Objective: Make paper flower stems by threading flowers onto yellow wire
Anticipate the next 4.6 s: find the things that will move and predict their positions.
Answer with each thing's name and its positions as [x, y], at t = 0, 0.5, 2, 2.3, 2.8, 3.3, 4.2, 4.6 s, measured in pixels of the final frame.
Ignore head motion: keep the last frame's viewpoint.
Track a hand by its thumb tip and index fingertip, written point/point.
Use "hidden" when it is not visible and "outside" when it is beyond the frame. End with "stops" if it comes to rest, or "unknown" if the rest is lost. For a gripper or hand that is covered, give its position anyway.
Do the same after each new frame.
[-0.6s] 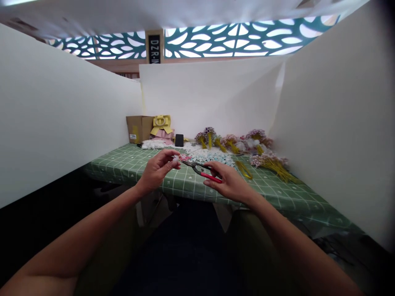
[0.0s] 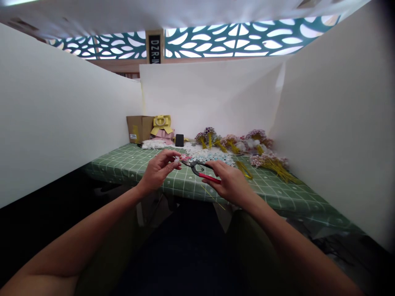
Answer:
right hand: [205, 179]/[205, 165] [206, 178]/[205, 165] [205, 178]/[206, 166] [205, 179]/[206, 166] [200, 180]/[199, 175] [205, 180]/[204, 167] [201, 181]/[202, 170] [199, 181]/[201, 174]

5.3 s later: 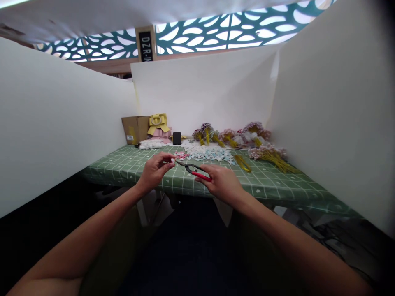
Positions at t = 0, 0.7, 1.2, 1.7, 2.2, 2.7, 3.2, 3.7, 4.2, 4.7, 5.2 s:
red-handled pliers: [191, 169] [191, 170] [216, 169] stops
small pink paper flower on yellow wire: [173, 160] [173, 162] [164, 165] [182, 178] [188, 191] [188, 193] [188, 190] [193, 187] [196, 179] [192, 182] [192, 184]
left hand: [174, 164]/[175, 159] [175, 164]/[178, 159] [169, 164]/[168, 164] [185, 175]/[182, 176] [190, 182]/[191, 187] [192, 185]/[189, 187] [186, 178]/[182, 180] [172, 166]/[168, 168] [186, 179]/[188, 178] [190, 177]/[187, 187] [189, 182]/[190, 191]
right hand: [195, 179]/[198, 169] [196, 179]/[198, 170] [214, 173]/[222, 170] [192, 180]/[190, 175] [187, 184]/[187, 194] [185, 185]/[188, 192] [187, 190]/[188, 195] [193, 187]/[194, 190] [197, 181]/[198, 184] [191, 186]/[188, 183] [190, 188]/[188, 184]

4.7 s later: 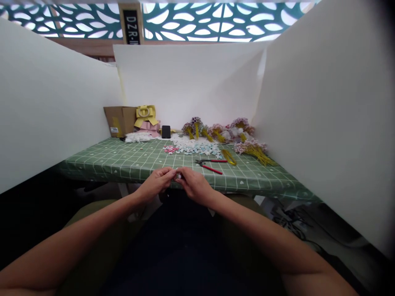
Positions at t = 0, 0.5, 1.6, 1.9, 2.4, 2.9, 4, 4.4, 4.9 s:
small pink paper flower on yellow wire: [179, 175] [179, 177] [181, 185] [176, 177] [181, 177] [177, 179] [181, 180] [178, 179] [177, 181]
left hand: [178, 170]/[174, 180] [176, 175]/[177, 184] [179, 181]/[176, 190] [176, 173]/[171, 183] [180, 179]/[176, 188] [176, 172]/[172, 183] [179, 181]/[174, 189] [177, 173]/[173, 185] [175, 175]/[173, 185]
right hand: [178, 180]/[175, 176] [177, 181]/[175, 177] [179, 184]/[180, 191] [176, 183]/[176, 181] [180, 180]/[180, 186] [179, 181]/[178, 182] [181, 183]/[180, 188] [180, 182]/[179, 185] [180, 183]/[178, 184]

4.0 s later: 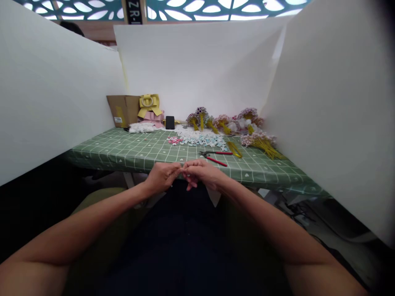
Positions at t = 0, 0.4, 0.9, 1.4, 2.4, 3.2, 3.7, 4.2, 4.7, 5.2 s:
left hand: [183, 172]/[178, 180] [181, 164]/[176, 176] [179, 166]/[176, 176] [183, 173]/[177, 179] [180, 165]/[178, 177] [180, 165]/[177, 176] [178, 164]/[175, 175] [181, 171]/[176, 177] [180, 164]/[176, 177] [179, 166]/[174, 177]
right hand: [185, 174]/[184, 179] [183, 174]/[183, 176] [183, 174]/[182, 175] [186, 173]/[186, 179] [185, 174]/[183, 176] [185, 173]/[183, 175] [184, 171]/[182, 171] [185, 171]/[186, 177] [185, 172]/[184, 175] [185, 173]/[184, 175]

